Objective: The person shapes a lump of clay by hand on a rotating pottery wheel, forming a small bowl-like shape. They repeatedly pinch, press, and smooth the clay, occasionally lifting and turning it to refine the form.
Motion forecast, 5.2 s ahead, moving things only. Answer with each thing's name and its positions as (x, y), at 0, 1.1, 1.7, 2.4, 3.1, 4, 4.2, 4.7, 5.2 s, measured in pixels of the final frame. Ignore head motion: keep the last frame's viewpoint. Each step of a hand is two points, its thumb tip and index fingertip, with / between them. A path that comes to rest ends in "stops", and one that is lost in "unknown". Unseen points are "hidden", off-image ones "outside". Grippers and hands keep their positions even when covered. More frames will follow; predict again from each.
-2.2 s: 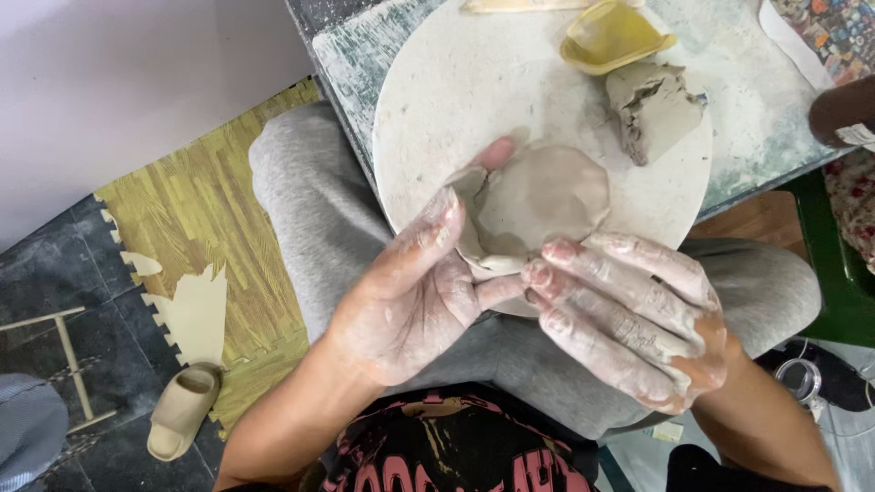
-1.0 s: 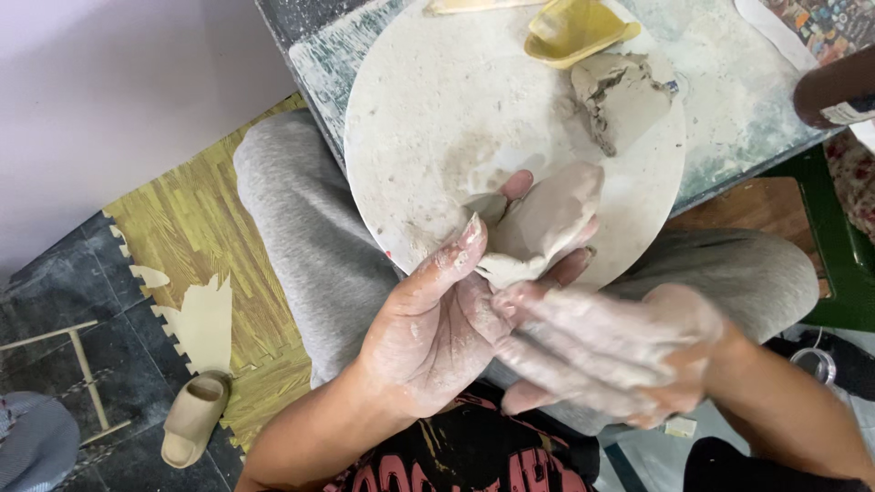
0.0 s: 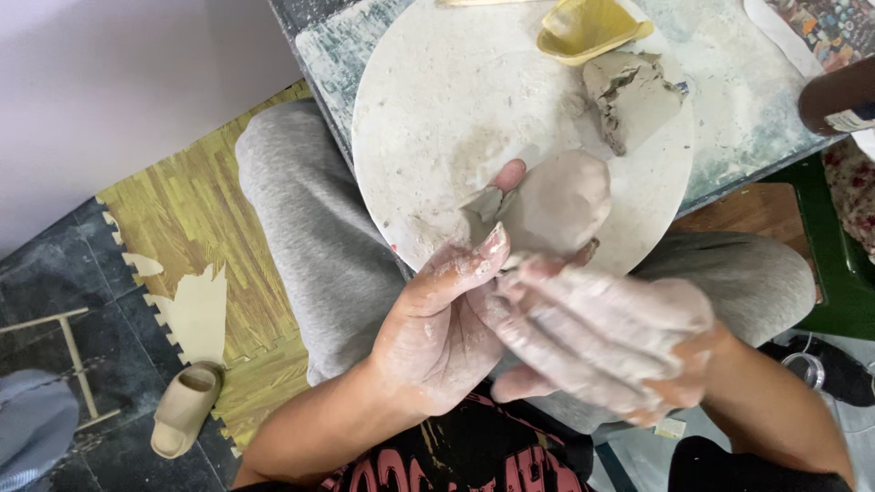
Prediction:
gray clay piece: (551, 208) (529, 200) (526, 200) (533, 213) (538, 206) (533, 221) (538, 222) (545, 243) (548, 244)
left hand: (492, 244)/(522, 171) (503, 277)/(488, 163) (493, 288)/(483, 162) (498, 298)/(486, 180) (512, 297)/(483, 167) (489, 284)/(500, 172) (499, 275)/(509, 177) (481, 246)/(533, 196) (476, 241)/(532, 214)
right hand: (507, 366)/(513, 320) (540, 311)/(572, 265) (557, 317)/(579, 259) (550, 319)/(596, 245) (624, 307)/(575, 264) (550, 323)/(581, 257) (542, 306)/(560, 268) (527, 316)/(561, 234) (537, 294)/(570, 238)

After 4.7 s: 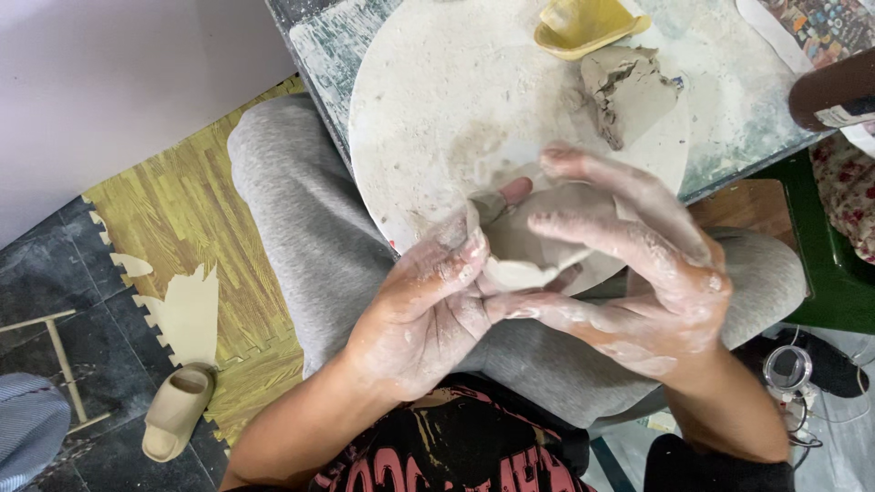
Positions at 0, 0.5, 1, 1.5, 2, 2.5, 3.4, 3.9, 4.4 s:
gray clay piece: (536, 239) (540, 241) (550, 238) (543, 233) (524, 236) (526, 261) (526, 234) (518, 230) (525, 201)
left hand: (472, 243)/(525, 192) (467, 238)/(524, 210) (472, 243)/(526, 209) (473, 241)/(519, 204) (488, 284)/(502, 169) (462, 282)/(494, 194) (471, 248)/(510, 195) (482, 234)/(491, 181) (475, 225)/(498, 155)
right hand: (519, 313)/(552, 230) (528, 290)/(561, 233) (519, 299)/(563, 258) (533, 290)/(544, 245) (526, 308)/(549, 230) (516, 340)/(543, 216) (468, 381)/(521, 338) (498, 319)/(612, 202) (508, 304)/(589, 142)

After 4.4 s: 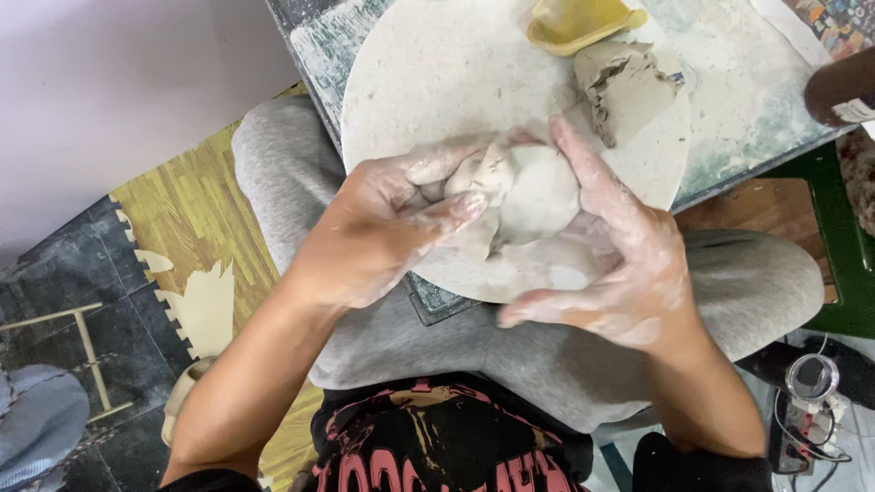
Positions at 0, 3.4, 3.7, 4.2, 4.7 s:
gray clay piece: (517, 195) outside outside (482, 42) (488, 89)
left hand: (469, 219)/(494, 150) outside outside outside outside/(476, 59)
right hand: (497, 298)/(576, 135) outside (548, 52)/(519, 3) (468, 201)/(485, 79) (459, 271)/(468, 153)

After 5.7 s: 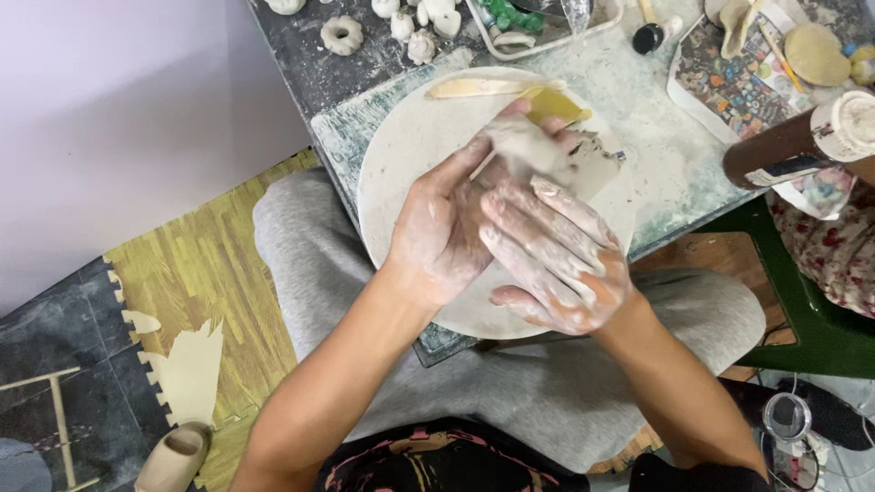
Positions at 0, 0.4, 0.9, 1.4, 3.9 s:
gray clay piece: (526, 154) (551, 200) (592, 122) (636, 138) (564, 137)
small yellow dish: (554, 107) (554, 107) (554, 107) (554, 107) outside
left hand: (479, 136)/(527, 116) (447, 147)/(539, 177) (498, 227)/(510, 148) (511, 166)/(529, 94) outside
right hand: (486, 287)/(489, 220) (484, 205)/(511, 164) (612, 100)/(583, 82) (601, 140)/(606, 118) (613, 98)/(536, 102)

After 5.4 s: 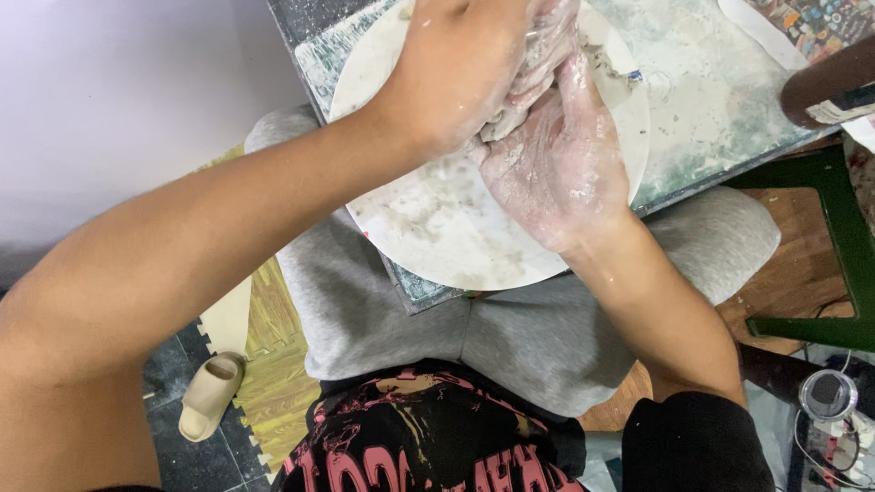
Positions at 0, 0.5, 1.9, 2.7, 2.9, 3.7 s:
gray clay piece: (511, 112) (510, 124) (495, 109) (527, 108) (514, 115) (492, 82)
small yellow dish: hidden hidden (420, 42) (441, 68) (408, 65) (408, 65)
left hand: outside/(532, 15) outside/(545, 10) outside/(455, 2) (445, 48)/(450, 5) (434, 69)/(450, 20) (431, 52)/(500, 35)
right hand: (582, 42)/(505, 7) (572, 50)/(504, 29) (479, 69)/(485, 94) (518, 68)/(508, 81) (488, 83)/(497, 110) (444, 71)/(451, 67)

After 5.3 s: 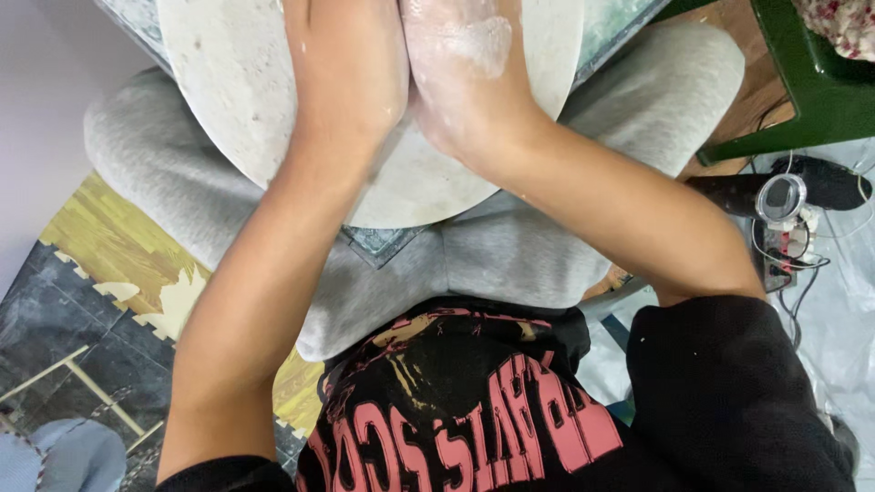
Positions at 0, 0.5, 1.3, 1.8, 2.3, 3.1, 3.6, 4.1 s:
gray clay piece: hidden hidden outside outside (344, 14) (342, 34) (371, 17) outside
right hand: outside outside outside outside (291, 106)/outside outside outside outside

